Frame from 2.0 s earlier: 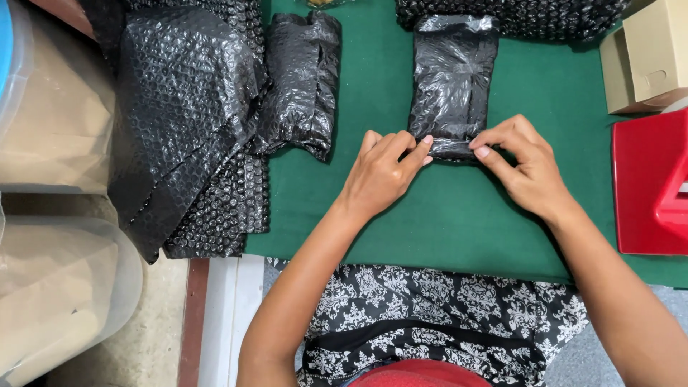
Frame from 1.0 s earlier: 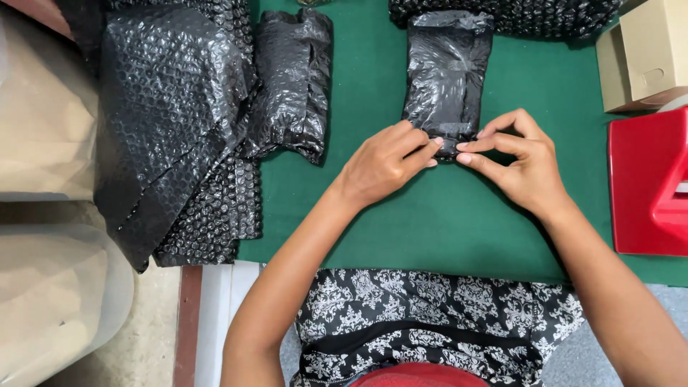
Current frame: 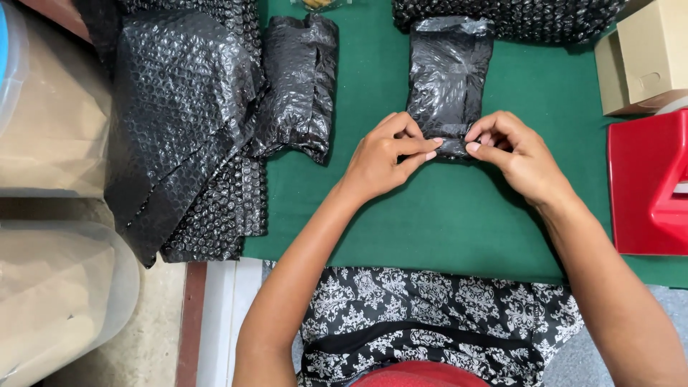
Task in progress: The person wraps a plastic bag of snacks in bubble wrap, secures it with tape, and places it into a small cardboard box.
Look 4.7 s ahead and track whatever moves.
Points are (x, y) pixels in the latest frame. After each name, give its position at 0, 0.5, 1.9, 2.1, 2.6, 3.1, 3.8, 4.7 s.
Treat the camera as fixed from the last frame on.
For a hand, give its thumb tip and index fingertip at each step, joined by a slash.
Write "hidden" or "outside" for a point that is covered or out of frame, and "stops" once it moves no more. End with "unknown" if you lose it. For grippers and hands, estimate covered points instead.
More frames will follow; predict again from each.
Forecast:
black plastic-wrapped snack packet: (448, 88) (449, 91) (452, 84) (455, 83) (461, 82) (458, 84) (455, 87) (449, 89)
red tape dispenser: (656, 181) (656, 181) (588, 129) stops
strip of clear tape: hidden hidden hidden hidden hidden (638, 167) (617, 205) (493, 181)
left hand: (433, 151)/(439, 146) (434, 151)/(444, 142) (435, 150)/(446, 141) (435, 150)/(449, 138) (439, 149)/(452, 139) (436, 150)/(450, 139) (436, 151)/(447, 143) (434, 150)/(443, 142)
right hand: (469, 149)/(469, 140) (505, 169)/(502, 158) (573, 163)/(675, 124) (599, 177)/(625, 155) (625, 175)/(620, 175) (649, 199)/(659, 215) (613, 208)/(619, 214) (498, 195)/(527, 141)

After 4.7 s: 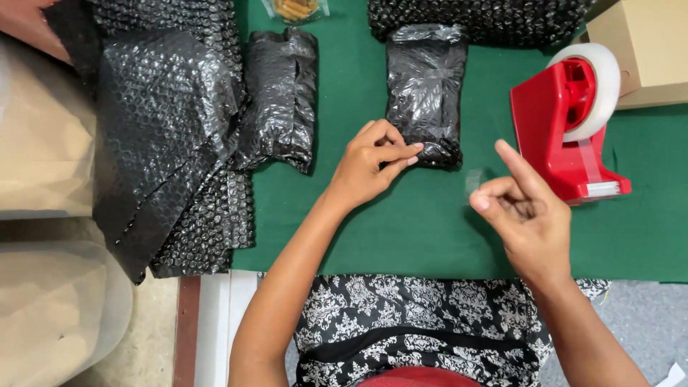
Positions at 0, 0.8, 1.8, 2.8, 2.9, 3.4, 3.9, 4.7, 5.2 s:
black plastic-wrapped snack packet: (426, 97) (410, 97) (403, 100) (404, 105) (404, 105) (404, 104) (410, 100) (427, 98) (430, 99)
strip of clear tape: (473, 186) (419, 157) (419, 151) (421, 147) (422, 147) (422, 147) (426, 136) hidden hidden
left hand: (415, 157)/(423, 149) (411, 159)/(416, 152) (411, 160)/(415, 151) (409, 158)/(418, 140) (411, 158)/(420, 145) (410, 157)/(419, 146) (412, 160)/(420, 131) (395, 167)/(380, 160) (437, 165)/(434, 109)
right hand: (478, 199)/(504, 145) (421, 173)/(425, 167) (413, 165)/(423, 154) (422, 157)/(436, 149) (422, 157)/(436, 150) (421, 157)/(433, 150) (425, 143)/(445, 125) (440, 149)/(468, 150) (462, 129)/(471, 137)

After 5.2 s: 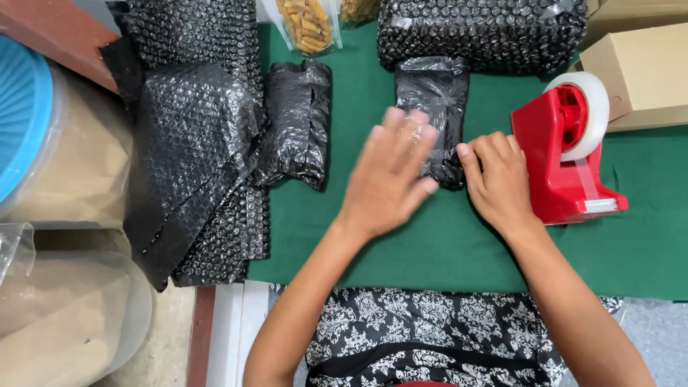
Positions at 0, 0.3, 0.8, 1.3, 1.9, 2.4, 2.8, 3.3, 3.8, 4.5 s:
black plastic-wrapped snack packet: (430, 121) (432, 121) (420, 116) (440, 127) (418, 178) (420, 190) (400, 149) (382, 131) (274, 116) (269, 120)
left hand: (437, 180)/(433, 130) (460, 209)/(447, 137) (417, 166)/(436, 123) (389, 154)/(386, 127) (355, 168)/(368, 168) (359, 171)/(372, 177) (324, 165)/(346, 162) (343, 181)/(307, 153) (247, 172)/(232, 158) (279, 179)/(225, 161)
right hand: (462, 148)/(471, 156) (465, 148)/(470, 147) (489, 135)/(466, 123) (476, 138)/(499, 109) (492, 126)/(486, 136) (484, 122)/(474, 147) (470, 137)/(500, 106) (397, 161)/(434, 106) (279, 164)/(291, 114) (289, 162)/(293, 120)

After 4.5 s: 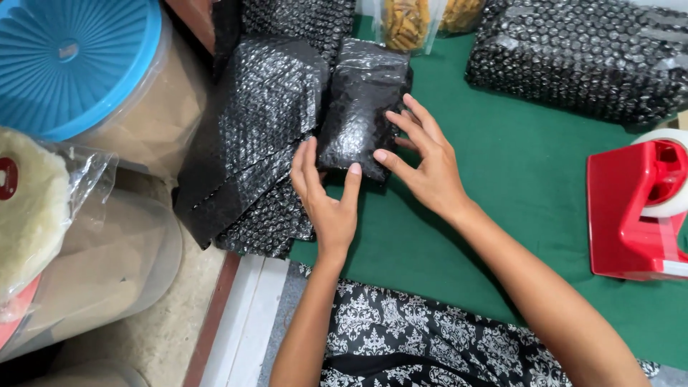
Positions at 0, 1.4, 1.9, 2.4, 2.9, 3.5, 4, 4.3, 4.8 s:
red tape dispenser: (641, 210) (668, 234) outside outside outside outside outside stops
left hand: (357, 167)/(311, 138) outside/(648, 257) outside/(679, 298) outside outside outside outside outside outside
right hand: (375, 153)/(389, 113) (657, 280)/outside (683, 319)/outside outside outside outside outside outside outside

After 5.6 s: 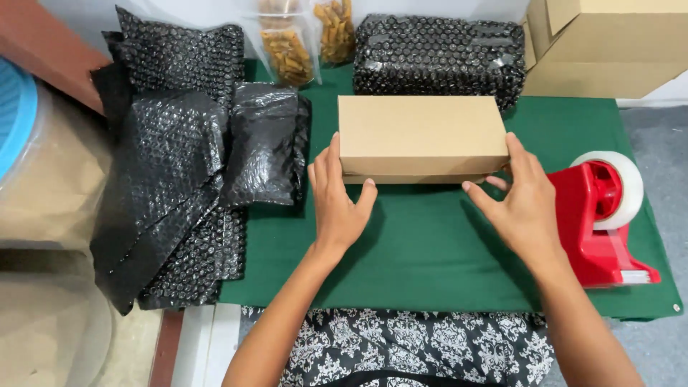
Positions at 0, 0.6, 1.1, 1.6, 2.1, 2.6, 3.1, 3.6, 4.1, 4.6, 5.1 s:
folded black bubble wrap piece: hidden hidden (393, 141) (393, 141) (393, 141) (393, 141) (393, 141) (393, 141) (393, 141) (393, 141) (421, 142)
left hand: (367, 181)/(337, 137) (372, 175)/(321, 109) (373, 173)/(321, 112) (369, 165)/(323, 114) (362, 166)/(327, 118) (370, 177)/(361, 172) (408, 184)/(383, 175) (404, 182)/(380, 180) (403, 181)/(379, 181) (416, 166)/(411, 144) (417, 171)/(414, 154)
right hand: (471, 185)/(508, 134) (448, 179)/(458, 119) (474, 116)/(475, 102) (479, 109)/(475, 98) (486, 110)/(472, 104) (487, 115)/(476, 101) stops

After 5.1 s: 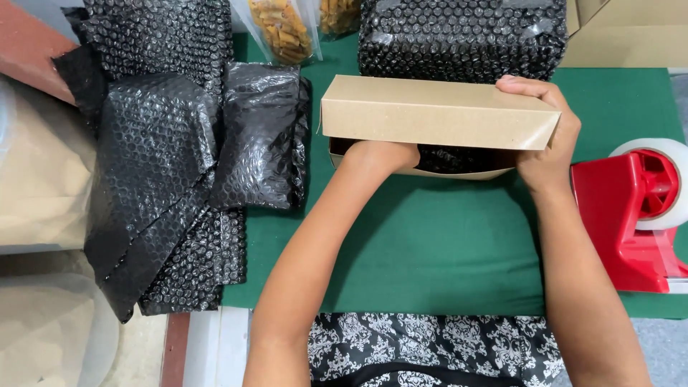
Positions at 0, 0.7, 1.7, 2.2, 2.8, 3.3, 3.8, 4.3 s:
small cardboard box with hinged lid: (435, 126) (427, 128) (420, 138) (422, 146) (432, 155) (432, 154) (416, 144) (423, 128)
folded black bubble wrap piece: (449, 159) (456, 175) (409, 177) (395, 190) (355, 217) (311, 237) (242, 212) (176, 159)
left hand: (434, 165)/(430, 143) (448, 170)/(436, 116) (388, 167)/(377, 116) (383, 161)/(374, 121) (329, 210)/(328, 190) (288, 233)/(281, 203) (192, 213)/(168, 190) (139, 197)/(90, 203)
right hand: (516, 105)/(507, 88) (477, 179)/(502, 98) (468, 193)/(485, 103) (464, 185)/(483, 108) (464, 189)/(497, 105) (469, 192)/(497, 110) (462, 178)/(492, 110) (483, 155)/(501, 107)

